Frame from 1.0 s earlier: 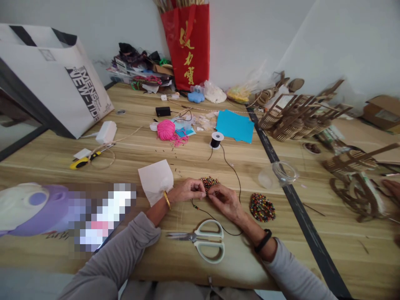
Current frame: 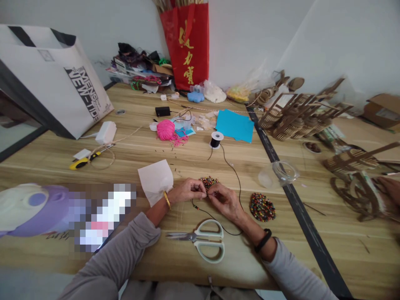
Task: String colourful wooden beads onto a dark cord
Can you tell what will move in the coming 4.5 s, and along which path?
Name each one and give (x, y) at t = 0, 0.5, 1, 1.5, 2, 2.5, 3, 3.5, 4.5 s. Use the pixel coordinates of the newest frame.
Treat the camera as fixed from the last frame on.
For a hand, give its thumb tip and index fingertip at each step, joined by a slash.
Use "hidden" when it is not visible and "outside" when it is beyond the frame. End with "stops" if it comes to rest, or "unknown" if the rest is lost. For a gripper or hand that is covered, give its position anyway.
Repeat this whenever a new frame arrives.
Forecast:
right hand: (210, 196)/(207, 196) (209, 196)/(207, 196) (208, 197)/(208, 197) (210, 196)/(208, 196) (209, 196)/(208, 198) (209, 198)/(209, 197) (209, 197)/(209, 199) (212, 196)/(211, 197) (226, 184)/(224, 184)

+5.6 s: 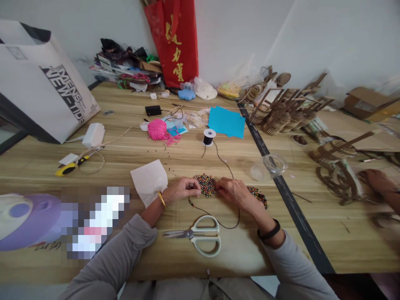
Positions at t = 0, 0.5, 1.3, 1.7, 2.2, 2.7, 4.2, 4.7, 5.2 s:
dark cord: (229, 228) (229, 228) (228, 229) (228, 229) (229, 227) (227, 225) (238, 208) (227, 225) (227, 224)
small wooden bead: hidden (215, 184) (202, 191) (202, 191) (211, 183) (209, 184) hidden (202, 190) (203, 189)
right hand: (221, 189)/(219, 190) (216, 187)/(214, 188) (204, 194)/(202, 195) (205, 193)/(202, 195) (212, 185)/(210, 185) (211, 186)/(209, 186) (196, 209)/(195, 212) (204, 193)/(203, 192) (205, 191)/(203, 190)

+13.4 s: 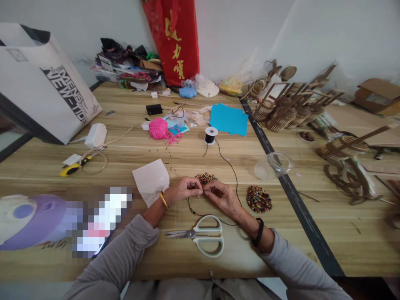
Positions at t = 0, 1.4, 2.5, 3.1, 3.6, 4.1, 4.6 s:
right hand: (205, 193)/(204, 192) (207, 191)/(204, 193) (205, 189)/(207, 200) (217, 178)/(207, 185) (219, 180)/(220, 182) (212, 192)/(209, 195) (213, 191)/(210, 193)

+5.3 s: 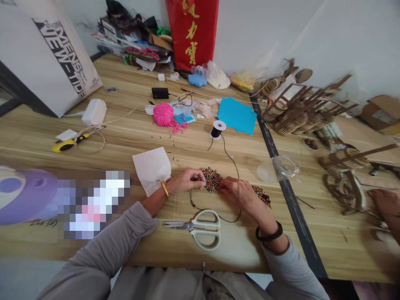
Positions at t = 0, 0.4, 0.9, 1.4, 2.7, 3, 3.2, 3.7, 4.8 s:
small wooden bead: hidden (218, 186) (208, 187) stops
right hand: (223, 188)/(222, 190) (221, 189)/(219, 191) (210, 188)/(209, 187) stops

